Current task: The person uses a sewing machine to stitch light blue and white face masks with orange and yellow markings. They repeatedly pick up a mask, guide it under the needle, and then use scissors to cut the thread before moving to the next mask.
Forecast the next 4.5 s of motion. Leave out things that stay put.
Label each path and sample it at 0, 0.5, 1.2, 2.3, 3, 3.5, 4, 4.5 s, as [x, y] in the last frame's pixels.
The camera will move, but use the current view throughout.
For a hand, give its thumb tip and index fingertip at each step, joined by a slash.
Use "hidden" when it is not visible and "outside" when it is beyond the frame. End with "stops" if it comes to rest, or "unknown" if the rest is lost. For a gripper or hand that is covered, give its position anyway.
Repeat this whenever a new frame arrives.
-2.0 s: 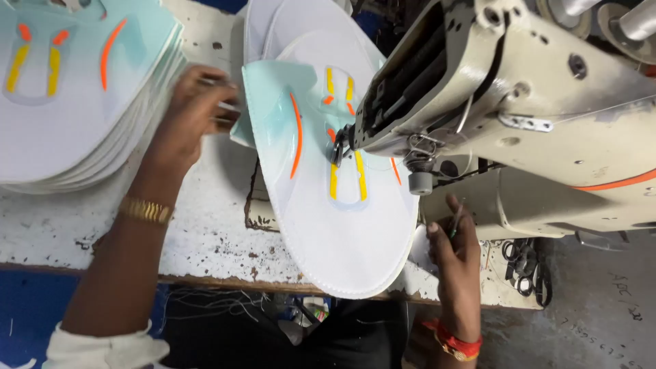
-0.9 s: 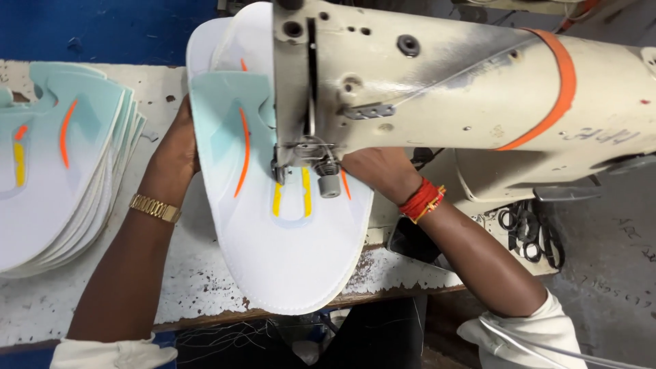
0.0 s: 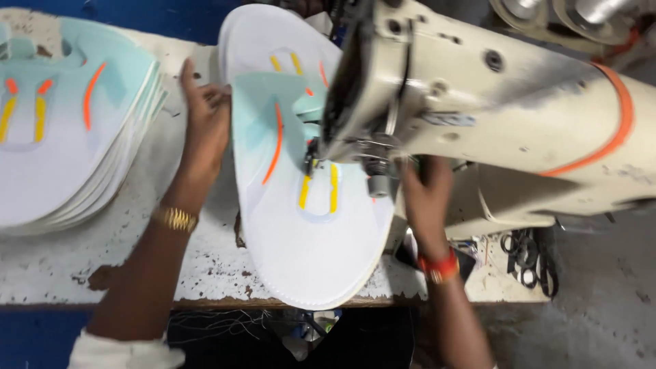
light blue and white mask with orange and yellow markings: [319, 189] [329, 194] [331, 180] [344, 175] [338, 178] [323, 182] [324, 196] [326, 198]
small green-handled thread snips: hidden [421, 224] [421, 206] [354, 262] [382, 305] [338, 243] [380, 242] [424, 263]
left hand: [235, 96]/[198, 66] [298, 209]/[293, 180] [305, 192]/[287, 158] [298, 117]/[304, 84] [277, 177]/[274, 147] [283, 164]/[275, 132] [277, 183]/[269, 133] [266, 209]/[254, 146]
right hand: [404, 162]/[409, 139] [382, 223]/[385, 208] [382, 202]/[382, 186] [323, 243]/[337, 210] [350, 291]/[336, 271] [353, 228]/[321, 185] [377, 227]/[372, 188] [388, 257]/[390, 230]

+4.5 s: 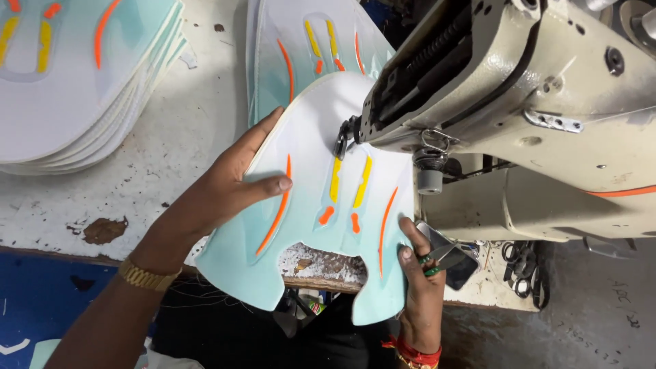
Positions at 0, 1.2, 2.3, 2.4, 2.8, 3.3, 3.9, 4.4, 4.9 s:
light blue and white mask with orange and yellow markings: [350, 180] [368, 114] stops
light blue and white mask with orange and yellow markings: [25, 45] [25, 45] [105, 226] [179, 295] [314, 298] [335, 234] [352, 205] [360, 176] [354, 191]
small green-handled thread snips: [436, 259] [430, 240] hidden hidden [410, 343] [426, 269] [440, 234] [446, 202] [445, 229]
left hand: [293, 184]/[283, 113] [206, 93]/[182, 50] [7, 276]/outside [92, 327]/[65, 276] [264, 291]/[267, 244] [303, 209]/[303, 182] [319, 186]/[309, 150] [328, 161]/[318, 127] [245, 93]/[244, 91]
right hand: [400, 248]/[404, 221] [415, 224]/[403, 224] [310, 333]/[302, 298] [300, 367]/[292, 338] [372, 320]/[367, 310] [390, 254]/[384, 233] [406, 219]/[402, 201] [415, 193]/[407, 180] [438, 234]/[445, 208]

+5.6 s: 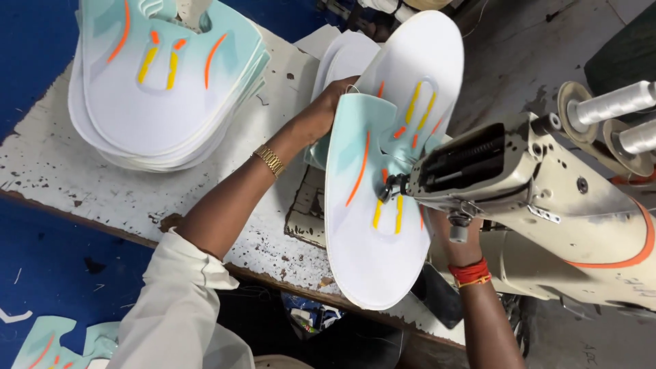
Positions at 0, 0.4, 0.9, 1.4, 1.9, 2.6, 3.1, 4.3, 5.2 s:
light blue and white mask with orange and yellow markings: [420, 108] [418, 104] [386, 101] [403, 110] stops
light blue and white mask with orange and yellow markings: [387, 213] [387, 213] [387, 213] [392, 212] [395, 208] [398, 198] [409, 203] [402, 217] [394, 208]
small green-handled thread snips: hidden hidden hidden [452, 252] [457, 250] [452, 242] [401, 272] [461, 241] [457, 281]
left hand: [363, 94]/[366, 75] [365, 98]/[367, 75] [356, 103]/[357, 73] [377, 220]/[366, 180] [380, 220]/[374, 189] [386, 193]/[387, 161] [399, 151]/[411, 124] [386, 199]/[386, 171] [373, 196]/[373, 142]
right hand: [435, 194]/[443, 179] [413, 193]/[416, 160] [425, 198]/[429, 182] [422, 244]/[424, 227] [420, 238]/[423, 223] [422, 227]/[424, 215] [385, 249]/[398, 226] [454, 230]/[457, 210] [431, 269]/[433, 248]

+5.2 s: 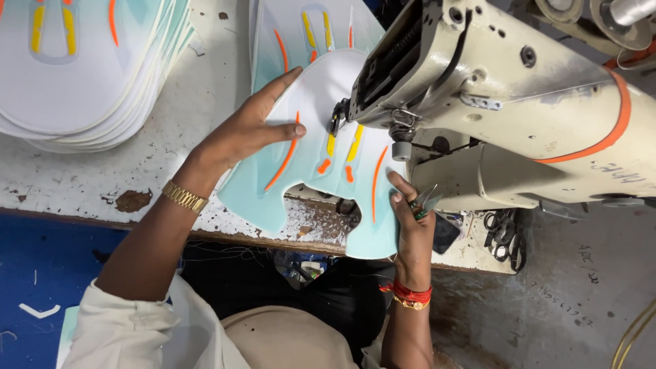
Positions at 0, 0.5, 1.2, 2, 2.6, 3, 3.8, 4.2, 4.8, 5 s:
light blue and white mask with orange and yellow markings: [343, 141] [346, 96] [355, 56] [355, 56] [355, 56] [355, 56] [355, 56] [355, 56] [333, 50] [335, 44]
light blue and white mask with orange and yellow markings: [53, 31] [53, 31] [41, 19] [60, 86] [326, 205] [331, 190] [342, 154] [346, 144] stops
small green-handled thread snips: [421, 204] [429, 172] [398, 243] [326, 263] [412, 241] [413, 213] [418, 171] [425, 157] [429, 170] [427, 170]
left hand: [305, 131]/[298, 71] [312, 94]/[310, 35] [63, 52]/outside [36, 169]/outside [291, 175]/[296, 146] [300, 154]/[299, 129] [311, 124]/[303, 100] [305, 107]/[300, 80] [283, 62]/[288, 62] [291, 47]/[294, 34]
right hand: [394, 197]/[394, 175] [401, 162]/[398, 152] [409, 224]/[404, 211] [309, 259]/[300, 224] [383, 225]/[376, 212] [381, 200]/[377, 185] [393, 159]/[387, 153] [406, 149]/[397, 150] [415, 181]/[428, 157] [407, 157]/[418, 142]

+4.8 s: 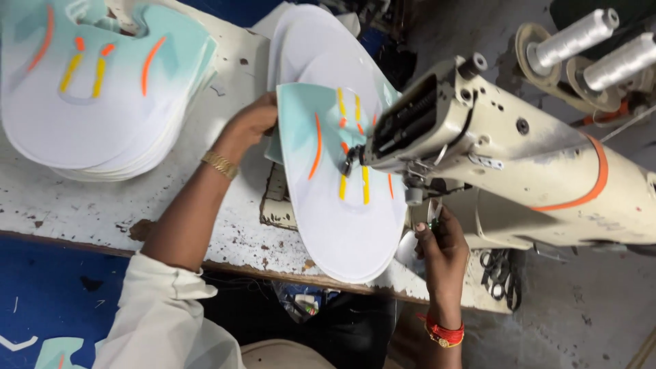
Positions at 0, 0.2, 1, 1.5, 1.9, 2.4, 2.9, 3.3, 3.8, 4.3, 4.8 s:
light blue and white mask with orange and yellow markings: [350, 107] [351, 101] [346, 84] stops
light blue and white mask with orange and yellow markings: [355, 184] [355, 184] [355, 184] [356, 187] [357, 181] [357, 169] [372, 176] [377, 178] [374, 185] [369, 196] [366, 203]
small green-handled thread snips: [433, 217] [431, 217] [425, 218] [420, 218] [421, 212] [420, 200] [387, 246] [370, 244] [333, 287] [426, 209] [423, 261]
left hand: [301, 111]/[304, 110] [309, 99]/[312, 87] [278, 78]/[238, 47] [335, 196]/[328, 165] [333, 185]/[325, 156] [336, 168]/[326, 138] [349, 153]/[370, 130] [336, 97]/[329, 82] [329, 180]/[322, 157] [343, 159]/[346, 127] [321, 195]/[317, 142]
right hand: [419, 227]/[431, 205] [412, 204]/[421, 191] [402, 188]/[406, 181] [386, 213]/[393, 203] [387, 204]/[390, 193] [386, 190]/[391, 179] [364, 227]/[373, 207] [352, 229]/[366, 203] [315, 275]/[313, 246] [413, 206]/[419, 183] [395, 256]/[397, 231]

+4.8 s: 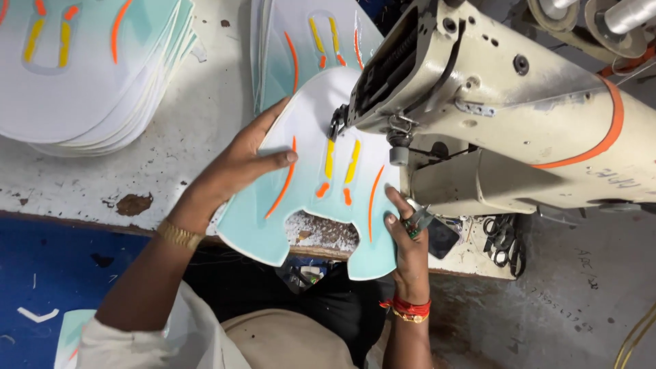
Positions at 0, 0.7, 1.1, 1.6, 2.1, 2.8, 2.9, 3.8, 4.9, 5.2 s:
light blue and white mask with orange and yellow markings: [341, 160] [346, 118] [349, 94] [357, 104] stops
light blue and white mask with orange and yellow markings: [48, 42] [48, 42] [48, 42] [37, 55] [30, 46] [283, 259] [303, 243] [329, 180] [343, 158] [346, 156]
small green-handled thread snips: [417, 221] [424, 189] [429, 166] [395, 255] [345, 264] [367, 302] [389, 289] [410, 205] [421, 178] [437, 202]
left hand: [296, 155]/[291, 97] [304, 111]/[301, 57] [306, 83]/[296, 36] [34, 111]/outside [0, 92]/outside [223, 281]/[223, 228] [256, 226]/[255, 185] [302, 156]/[300, 135] [312, 135]/[307, 111] [250, 74]/[254, 63]
right hand: [387, 218]/[390, 192] [398, 179]/[397, 163] [405, 163]/[406, 142] [380, 245]/[374, 232] [328, 255]/[319, 244] [341, 284]/[335, 277] [360, 270]/[354, 263] [378, 195]/[375, 176] [393, 173]/[393, 151] [423, 209]/[435, 180]

